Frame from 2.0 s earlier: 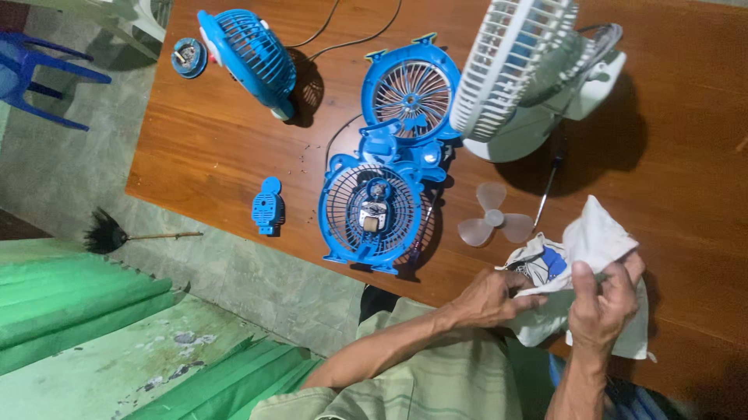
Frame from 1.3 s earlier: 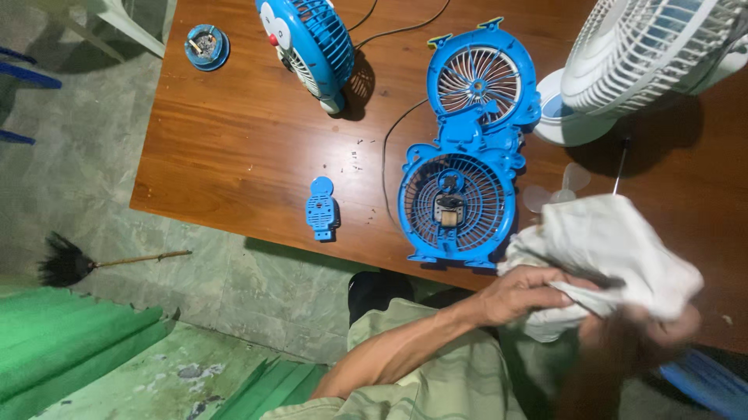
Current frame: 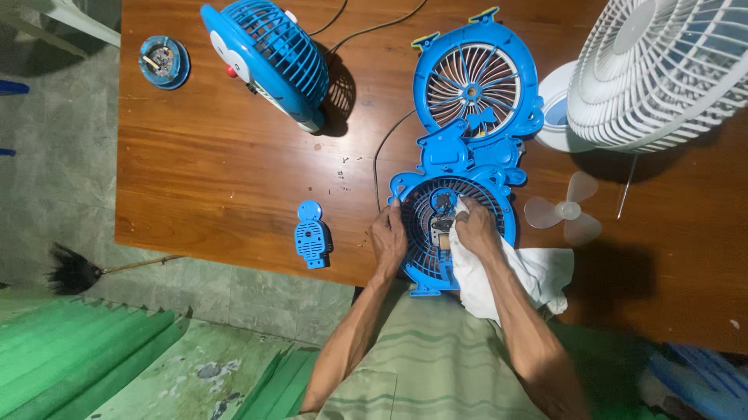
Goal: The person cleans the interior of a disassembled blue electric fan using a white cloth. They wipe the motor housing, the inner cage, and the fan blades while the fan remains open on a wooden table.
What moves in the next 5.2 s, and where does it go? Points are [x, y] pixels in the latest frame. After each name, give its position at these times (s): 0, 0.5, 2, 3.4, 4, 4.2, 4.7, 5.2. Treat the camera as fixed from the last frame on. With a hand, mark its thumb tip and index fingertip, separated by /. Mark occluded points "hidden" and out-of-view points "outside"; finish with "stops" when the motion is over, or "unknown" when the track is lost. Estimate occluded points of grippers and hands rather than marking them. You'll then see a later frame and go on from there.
white cloth: [507, 271] [507, 277] [510, 278] [507, 285] [505, 284] [499, 284] [497, 282] [507, 279]
blue fan housing with motor: [449, 228] [450, 228] [453, 217] [457, 218] [457, 218] [458, 217] [444, 208] [443, 211]
left hand: [394, 202]/[399, 212] [392, 204]/[398, 215] [388, 203]/[395, 213] [378, 212]/[397, 210] [390, 211]/[396, 211] [393, 209]/[394, 209] [380, 198]/[381, 199] [377, 200]/[379, 201]
right hand: [462, 213]/[462, 197] [466, 220]/[461, 207] [468, 242]/[462, 219] [432, 238]/[463, 225] [441, 238]/[461, 223] [464, 244]/[464, 233] [473, 238]/[470, 224] [447, 233]/[444, 221]

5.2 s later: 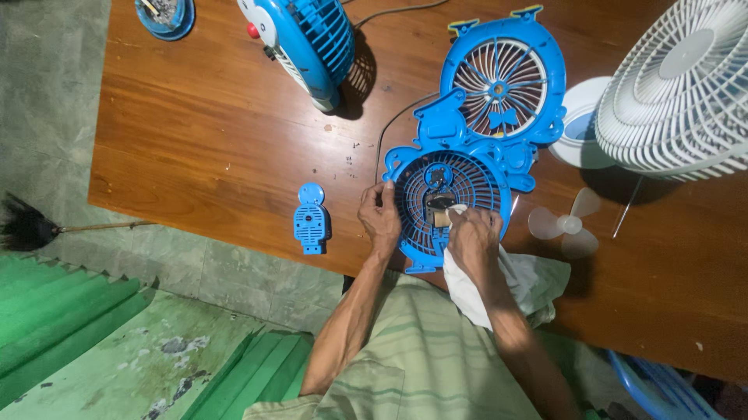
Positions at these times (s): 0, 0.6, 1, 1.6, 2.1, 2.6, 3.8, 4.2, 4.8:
white cloth: [508, 278] [508, 280] [502, 280] [505, 283] [502, 282] [493, 282] stops
left hand: [389, 183]/[389, 185] [390, 187]/[389, 188] [388, 187]/[389, 190] [389, 187]/[390, 189] [390, 185]/[388, 188] [432, 215]/[377, 179] stops
right hand: [454, 226]/[453, 213] [452, 238]/[452, 225] [430, 246]/[430, 226] [444, 238]/[443, 227] [460, 231]/[461, 225] [461, 204]/[452, 192] [469, 209]/[469, 198] [468, 202]/[454, 192] [466, 207]/[451, 196]

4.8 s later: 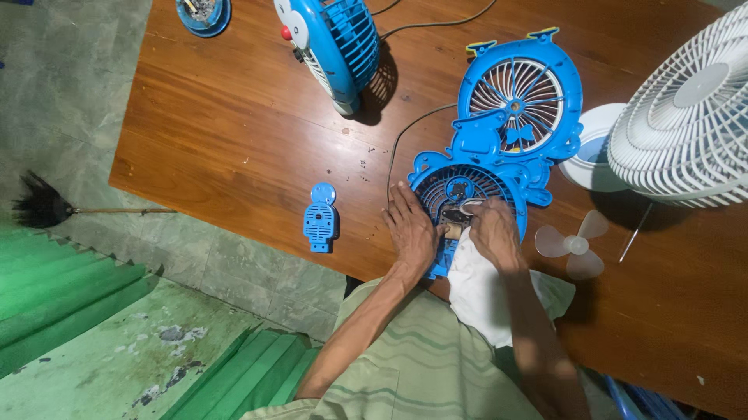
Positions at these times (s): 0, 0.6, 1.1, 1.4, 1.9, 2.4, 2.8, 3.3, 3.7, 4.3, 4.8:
white cloth: [493, 294] [497, 297] [510, 297] [513, 299] [512, 302] [515, 300] [512, 297] [512, 293] [496, 295] [496, 295] [510, 295]
right hand: [475, 220]/[461, 209] [475, 230]/[463, 223] [462, 243]/[459, 223] [455, 247]/[453, 224] [453, 247]/[450, 224] [463, 246]/[461, 230] [467, 231]/[464, 219] [476, 227]/[470, 215] [474, 218]/[456, 207] [475, 215]/[468, 207] [477, 225]/[473, 208]

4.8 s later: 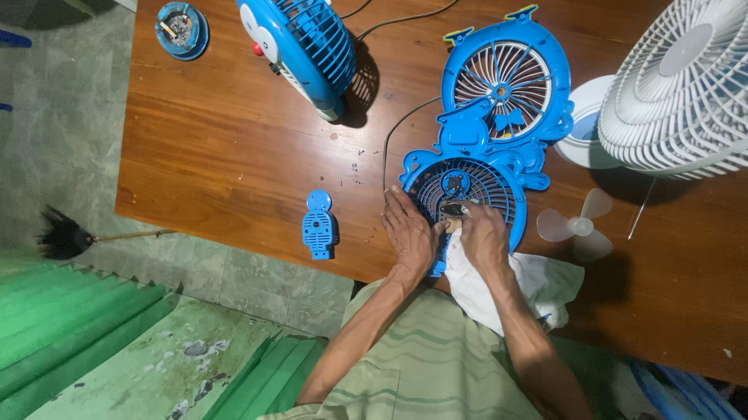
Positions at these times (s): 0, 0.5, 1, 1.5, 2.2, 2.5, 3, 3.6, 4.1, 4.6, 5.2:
white cloth: [511, 286] [513, 286] [512, 289] [500, 281] [513, 292] [512, 288] [512, 282] [514, 283] [512, 287] [518, 285] [492, 267]
left hand: [446, 223]/[393, 188] [447, 223]/[392, 188] [445, 228]/[392, 192] [417, 215]/[395, 196] [412, 220]/[411, 220] [413, 221]/[413, 233] [414, 221]/[411, 238] [414, 222]/[411, 238] [412, 223]/[413, 235] [415, 225]/[413, 239] [429, 224]/[388, 200]
right hand: [471, 218]/[465, 202] [466, 228]/[465, 219] [470, 226]/[467, 219] [538, 251]/[535, 249] [459, 250]/[465, 237] [434, 236]/[437, 226] [437, 225]/[443, 206] [435, 234]/[439, 220] [438, 237]/[439, 224] [437, 229]/[444, 207] [498, 205]/[492, 201]

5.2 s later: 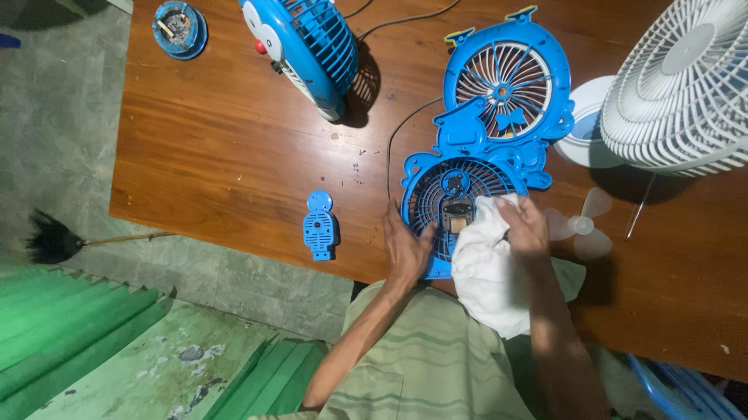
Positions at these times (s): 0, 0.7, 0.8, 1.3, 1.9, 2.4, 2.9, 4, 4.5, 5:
white cloth: [497, 268] [496, 272] [496, 270] [497, 271] [517, 281] [518, 291] [517, 292] [508, 268] [511, 273] [499, 289]
left hand: [433, 225]/[392, 201] [452, 220]/[399, 181] [452, 219]/[398, 181] [451, 222]/[398, 183] [447, 223]/[399, 185] [441, 218]/[398, 186] [447, 228]/[398, 189] [405, 211]/[416, 226] [402, 215]/[417, 224] [408, 212]/[418, 215]
right hand: [502, 206]/[496, 202] [471, 206]/[461, 201] [471, 206]/[458, 202] [473, 202]/[466, 203] [472, 223]/[464, 213] [455, 236]/[448, 218] [463, 238]/[461, 222] [420, 251]/[423, 213] [421, 272]/[420, 238] [502, 268]/[498, 259]

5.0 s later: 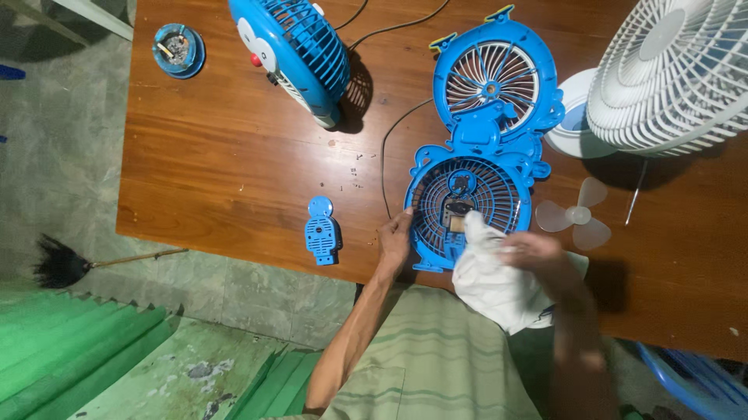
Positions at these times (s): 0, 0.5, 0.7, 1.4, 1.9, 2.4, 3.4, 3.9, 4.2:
white cloth: [503, 280] [538, 269] [535, 262] [531, 262] [527, 261] [522, 259] [519, 264] [522, 273] [518, 283]
left hand: [409, 210]/[419, 212] [435, 234]/[436, 245] [434, 235]/[438, 246] [432, 235]/[438, 248] [430, 233]/[437, 249] [430, 229]/[438, 245] [426, 228]/[438, 247] [430, 237]/[404, 223] [505, 278]/[498, 273]
right hand: [504, 258]/[500, 250] [604, 234]/[600, 232] [481, 246]/[481, 232] [478, 224]/[485, 229] [468, 246]/[467, 239] [448, 247]/[442, 244] [464, 267]/[454, 257] [494, 247]/[491, 237] [519, 261]/[525, 244]

